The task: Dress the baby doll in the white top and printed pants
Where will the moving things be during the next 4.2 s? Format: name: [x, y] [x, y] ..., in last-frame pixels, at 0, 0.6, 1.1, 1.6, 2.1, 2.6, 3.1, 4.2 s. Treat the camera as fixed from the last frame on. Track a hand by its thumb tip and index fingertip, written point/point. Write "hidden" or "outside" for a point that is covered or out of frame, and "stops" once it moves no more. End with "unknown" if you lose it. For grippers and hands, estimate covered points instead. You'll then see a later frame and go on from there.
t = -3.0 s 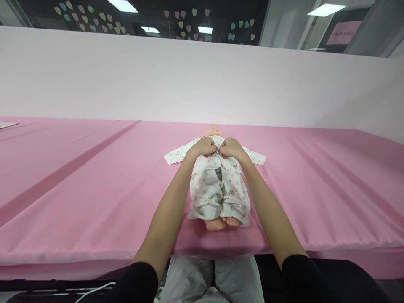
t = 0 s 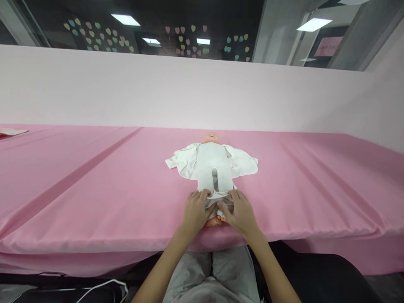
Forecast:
printed baby pants: [218, 202] [225, 229] [225, 238] [223, 237] [222, 254] [225, 252] [226, 245] hidden
left hand: [216, 203]/[212, 197] [212, 238]/[212, 247] [206, 235]/[211, 234] [202, 240]/[215, 228] [214, 279]/[220, 260] [224, 267]/[220, 246] [221, 248]/[224, 230] [164, 268]/[138, 289]
right hand: [220, 203]/[225, 199] [234, 238]/[235, 252] [233, 240]/[232, 231] [230, 231]/[239, 221] [228, 257]/[229, 249] [229, 241]/[230, 233] [230, 242]/[227, 227] [281, 286]/outside

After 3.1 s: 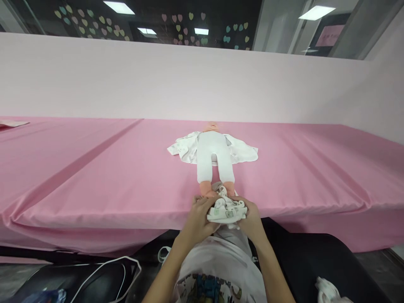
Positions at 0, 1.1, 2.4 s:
printed baby pants: [226, 208] [211, 255] [265, 250]
left hand: [221, 217]/[224, 202] [174, 217]/[154, 230] [236, 250]/[230, 223]
right hand: [230, 212]/[226, 201] [272, 229]/[286, 243] unknown

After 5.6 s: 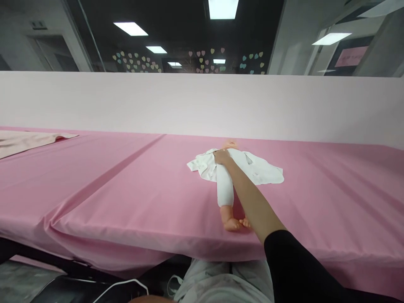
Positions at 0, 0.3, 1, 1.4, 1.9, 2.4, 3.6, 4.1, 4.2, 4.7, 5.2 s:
baby doll: [232, 164] [232, 164] [236, 168] [237, 166] [237, 168] [238, 168] [238, 169] [238, 170] [238, 170] [237, 168] [235, 169]
right hand: [218, 158]/[213, 156] [215, 158]/[212, 156] [211, 163]/[210, 159] [209, 159]/[208, 157] [208, 159]/[207, 157] [207, 161]/[204, 159] [208, 159]/[206, 153] [208, 159]/[208, 152] [207, 157]/[211, 151] [211, 161]/[213, 154] [237, 153]/[239, 151]

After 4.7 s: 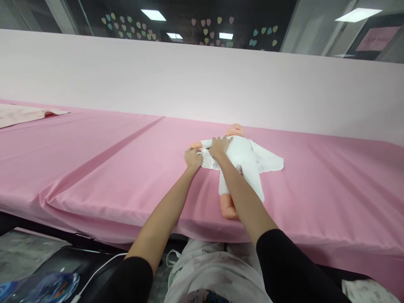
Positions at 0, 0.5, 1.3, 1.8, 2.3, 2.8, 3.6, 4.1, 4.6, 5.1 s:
baby doll: [239, 157] [236, 157] [240, 156] [239, 156] [237, 154] [233, 153] [229, 153] stops
left hand: [198, 155]/[200, 151] [198, 154]/[200, 150] [236, 156]/[234, 155] [233, 158]/[223, 149] [229, 156]/[219, 147] [225, 154]/[217, 146] [221, 153]/[213, 145] stops
right hand: [213, 148]/[214, 140] [240, 141]/[242, 139] [251, 156]/[252, 150] [249, 156]/[252, 152] [259, 155]/[259, 155] [266, 154]/[267, 157] [268, 162]/[270, 159] [271, 163]/[269, 157] [271, 159]/[268, 156] [267, 161]/[269, 157]

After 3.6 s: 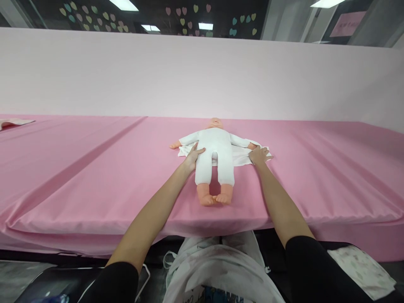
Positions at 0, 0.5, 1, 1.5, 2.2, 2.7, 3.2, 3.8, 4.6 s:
baby doll: [215, 147] [215, 147] [215, 147] [215, 147] [216, 147] [216, 147] [216, 147] [215, 147] [206, 141]
right hand: [254, 152]/[256, 149] [257, 153]/[255, 147] [256, 149]/[254, 146] [253, 151]/[255, 147] [257, 147]/[256, 149] [255, 147]/[255, 147] [255, 147]/[256, 148] [236, 142]/[235, 149] [219, 140]/[218, 140]

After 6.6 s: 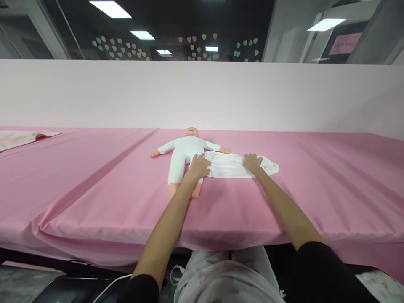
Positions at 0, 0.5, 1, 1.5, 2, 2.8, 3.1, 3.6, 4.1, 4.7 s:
white baby top: [232, 165] [285, 229] [327, 257] [262, 184] [260, 181] [251, 183] [259, 166] [266, 181] [258, 161] [259, 175]
left hand: [209, 171]/[212, 168] [270, 211]/[245, 198] [257, 193]/[236, 186] [227, 147]/[230, 149] [226, 153]/[220, 152] [229, 156]/[215, 156] [251, 126]/[231, 124] [243, 136]/[232, 133] [250, 125]/[233, 123] [246, 161]/[233, 152]
right hand: [248, 161]/[245, 159] [290, 211]/[328, 213] [388, 213]/[400, 213] [283, 150]/[292, 154] [269, 150]/[274, 151] [279, 160]/[277, 164] [287, 124]/[282, 131] unknown

